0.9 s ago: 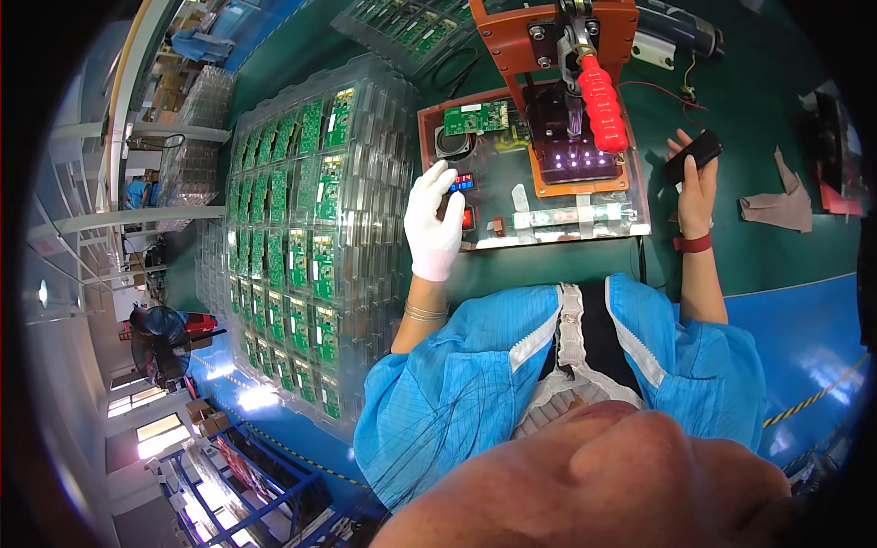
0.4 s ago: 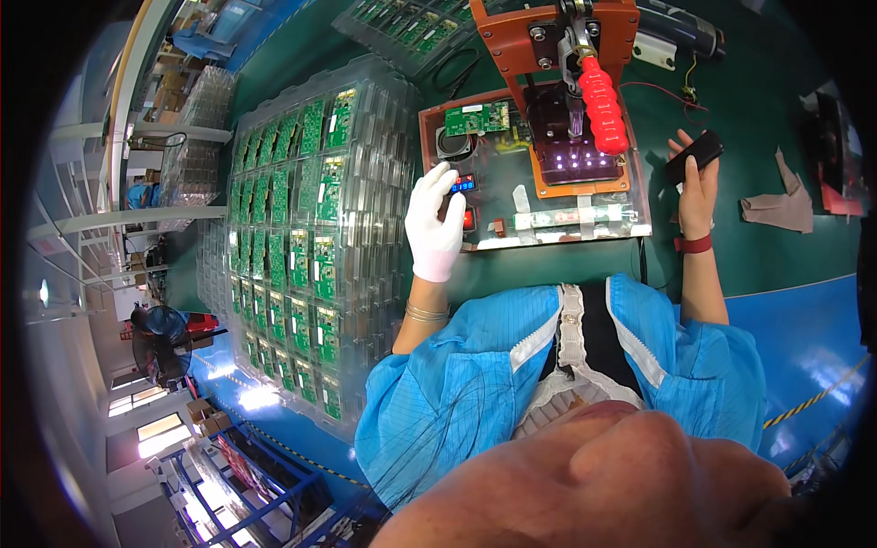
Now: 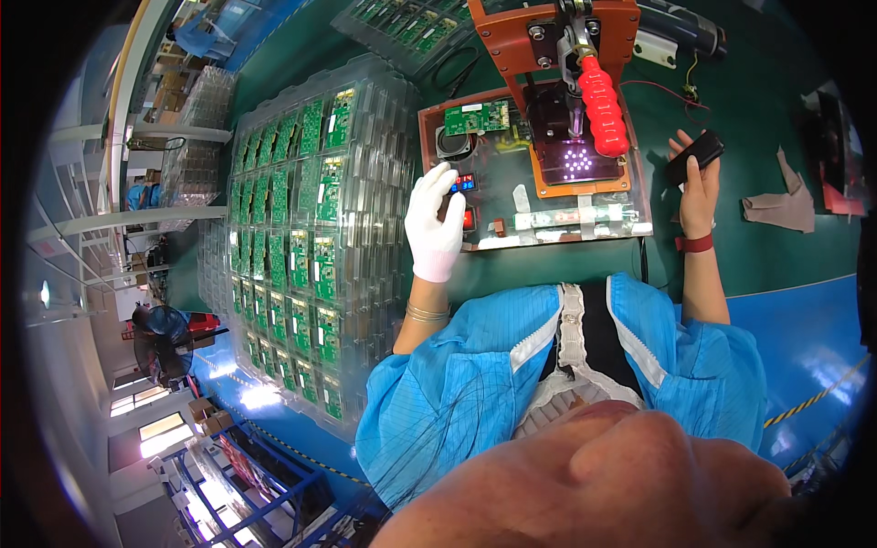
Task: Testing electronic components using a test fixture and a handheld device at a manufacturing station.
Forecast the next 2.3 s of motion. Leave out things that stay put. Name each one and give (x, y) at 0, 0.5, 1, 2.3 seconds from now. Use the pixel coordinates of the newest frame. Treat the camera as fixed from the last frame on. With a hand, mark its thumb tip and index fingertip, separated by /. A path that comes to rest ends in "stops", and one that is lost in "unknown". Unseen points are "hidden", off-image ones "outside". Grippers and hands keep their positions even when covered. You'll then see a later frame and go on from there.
black handheld remote device: (695, 156) (696, 158) (707, 188) (609, 251)
left hand: (458, 202)/(455, 177) (457, 202)/(454, 176) (467, 219)/(468, 194) (534, 233)/(542, 213)
right hand: (690, 156)/(698, 132) (697, 151)/(698, 131) (700, 178)/(692, 157) (603, 252)/(602, 223)

